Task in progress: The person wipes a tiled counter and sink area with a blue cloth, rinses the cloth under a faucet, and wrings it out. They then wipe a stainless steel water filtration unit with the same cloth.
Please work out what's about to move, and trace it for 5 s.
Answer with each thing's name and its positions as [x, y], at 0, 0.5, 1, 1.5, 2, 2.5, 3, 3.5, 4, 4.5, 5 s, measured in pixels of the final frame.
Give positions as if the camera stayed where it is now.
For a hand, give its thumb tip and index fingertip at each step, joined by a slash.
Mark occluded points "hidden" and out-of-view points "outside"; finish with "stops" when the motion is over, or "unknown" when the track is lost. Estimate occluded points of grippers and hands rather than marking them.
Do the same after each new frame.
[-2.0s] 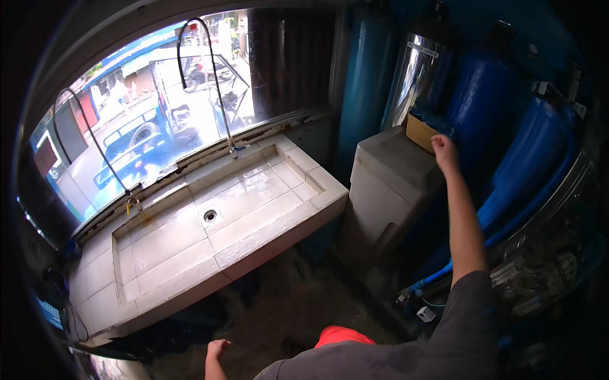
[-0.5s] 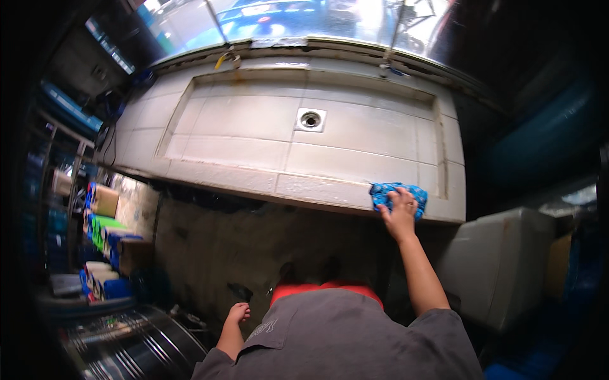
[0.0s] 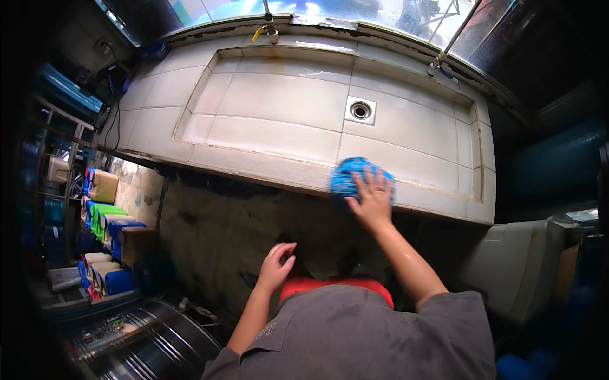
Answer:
blue patterned cloth: [358, 180] [270, 164] [180, 158] [216, 63] [153, 128] [172, 80] [136, 107] [119, 140] [188, 99] [137, 129] [167, 74]
black power cord: [117, 128] [117, 128] [117, 128] [117, 128] [117, 128] [115, 122] [98, 115] [109, 113] [119, 137] [114, 118] [114, 118]
left hand: [290, 261]/[291, 249] [207, 237]/[210, 228] [185, 221]/[185, 213] [148, 208]/[148, 202] [126, 157]/[115, 149] [114, 153]/[111, 150] [86, 124]/[90, 122] [84, 113]/[86, 110] [99, 156]/[101, 144] [146, 139]/[144, 121] [175, 81]/[175, 67]
right hand: [349, 199]/[356, 174] [276, 188]/[274, 163] [192, 179]/[180, 170] [214, 64]/[221, 52] [154, 149]/[151, 133] [167, 83]/[169, 75] [130, 119]/[130, 109] [113, 155]/[111, 146] [180, 104]/[190, 90] [157, 111]/[157, 101] [189, 174]/[191, 169]

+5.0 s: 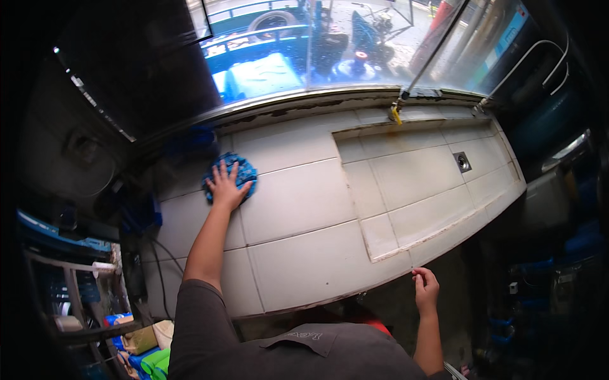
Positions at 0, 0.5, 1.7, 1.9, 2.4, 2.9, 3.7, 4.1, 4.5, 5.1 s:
blue patterned cloth: [230, 179] [320, 134] [288, 219] [296, 150] [373, 121] [256, 148] [220, 183] [188, 220] [268, 275] [351, 272]
left hand: [251, 185]/[236, 165] [336, 142]/[330, 123] [310, 232]/[288, 204] [316, 162]/[300, 137] [379, 131]/[382, 121] [268, 151]/[261, 137] [234, 183]/[219, 168] [202, 219]/[184, 207] [279, 293]/[272, 265] [352, 294]/[358, 267]
right hand: [418, 276]/[416, 272] [418, 289]/[417, 285] [344, 292]/[336, 271] [370, 289]/[371, 271] [391, 312]/[391, 304] [389, 292]/[387, 285] [362, 304]/[358, 297] [356, 306]/[355, 297] [371, 307]/[371, 298] [387, 301]/[389, 292]

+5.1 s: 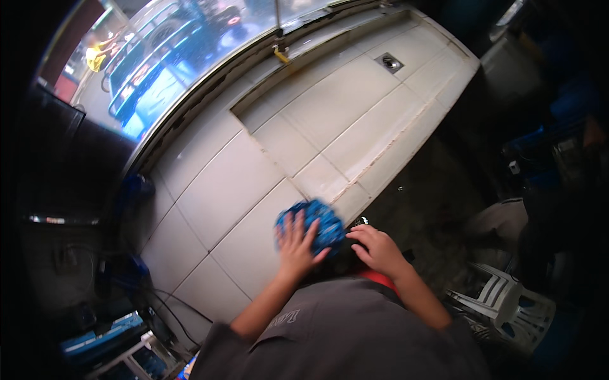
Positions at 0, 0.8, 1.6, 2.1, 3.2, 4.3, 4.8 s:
blue patterned cloth: [312, 229] [386, 159] [463, 67] [429, 31] [364, 190] [287, 270] [259, 296]
left hand: [326, 250]/[315, 222] [388, 174]/[400, 158] [469, 80]/[471, 67] [438, 35]/[431, 26] [378, 204]/[379, 193] [217, 323]/[216, 312] [254, 303]/[251, 291]
right hand: [355, 247]/[352, 237] [439, 191]/[438, 184] [487, 174]/[485, 171] [483, 159]/[481, 158] [472, 166]/[468, 161] [421, 235]/[415, 229] [400, 239]/[394, 231]

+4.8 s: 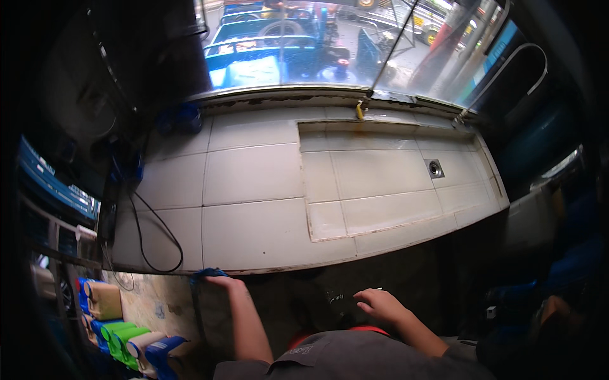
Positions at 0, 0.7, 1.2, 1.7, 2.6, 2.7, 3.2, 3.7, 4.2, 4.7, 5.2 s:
blue patterned cloth: [207, 275] [366, 248] [435, 232] [429, 228] [479, 223] [483, 222] [467, 211] [460, 210] [454, 216] [388, 234] [381, 236]
gooseneck faucet spout with white tip: [520, 48] [520, 48] [520, 48] [520, 48] [520, 48] [520, 48] [520, 48] [520, 48] [520, 48] [520, 48] [527, 78]
left hand: [200, 277]/[204, 268] [360, 247]/[361, 240] [429, 228]/[433, 232] [427, 222]/[428, 212] [424, 236]/[429, 221] [424, 237]/[429, 222] [427, 237]/[430, 222] [433, 232]/[435, 217] [370, 264]/[367, 255] [380, 259]/[377, 243] [379, 235]/[374, 235]
right hand: [360, 305]/[358, 297] [442, 276]/[440, 270] [446, 235]/[437, 235] [438, 221]/[429, 226] [476, 213]/[476, 219] [488, 213]/[488, 218] [463, 219]/[470, 208] [449, 214]/[458, 204] [441, 220]/[450, 210] [384, 237]/[388, 216] [527, 86]/[532, 79]

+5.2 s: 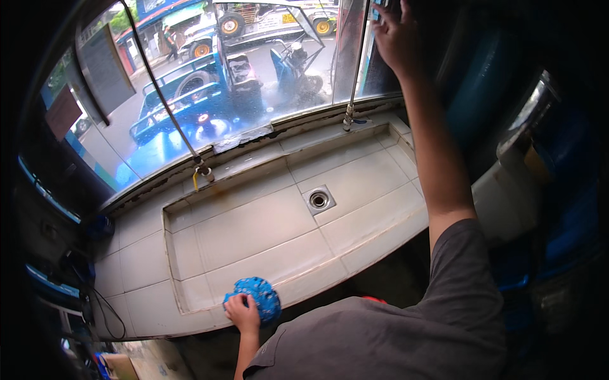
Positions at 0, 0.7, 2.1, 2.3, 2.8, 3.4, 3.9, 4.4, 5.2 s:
blue patterned cloth: [255, 299] [247, 304] [245, 305] [245, 304] [245, 306] [241, 313] stops
gooseneck faucet spout with white tip: [367, 9] [361, 35] [364, 57] stops
left hand: [250, 298]/[245, 299] [242, 302]/[241, 307] [240, 306]/[239, 310] [240, 306]/[238, 310] [240, 306]/[237, 310] [236, 311]/[233, 315] stops
right hand: [380, 23]/[383, 4] [449, 42]/[446, 33] [351, 127]/[357, 127] [350, 127]/[356, 127] [360, 145]/[368, 131] [368, 152]/[374, 142] [401, 184]/[409, 174] [385, 171]/[396, 162] [374, 158]/[375, 146]

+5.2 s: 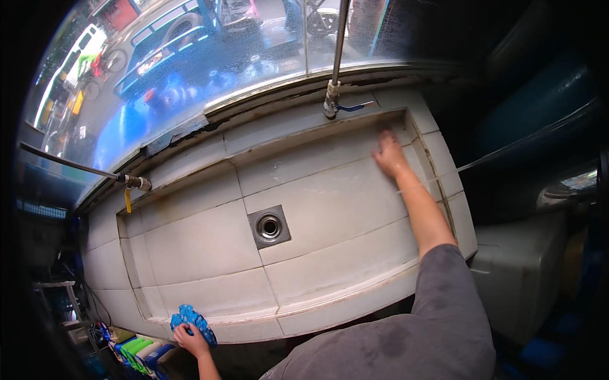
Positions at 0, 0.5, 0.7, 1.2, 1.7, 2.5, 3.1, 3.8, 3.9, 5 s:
blue patterned cloth: [193, 325] [191, 327] [191, 327] [191, 327] [191, 327] [191, 327] [191, 327] [191, 327] [191, 327] [271, 266]
left hand: [189, 325]/[186, 329] [366, 240]/[372, 228] [414, 196]/[418, 182] [385, 199]/[390, 194] [366, 214]/[370, 209] [346, 215]/[351, 209] [288, 242]/[289, 233] [218, 287]/[216, 279] [197, 310]/[191, 302] [240, 288]/[244, 276]
right hand: [374, 154]/[380, 135] [381, 146]/[390, 129] [372, 156]/[374, 139] [375, 157]/[378, 138] [381, 142]/[385, 128] [335, 203]/[330, 183] [324, 219]/[328, 195] [282, 233]/[287, 209] [338, 203]/[355, 185] [265, 269]/[282, 239]

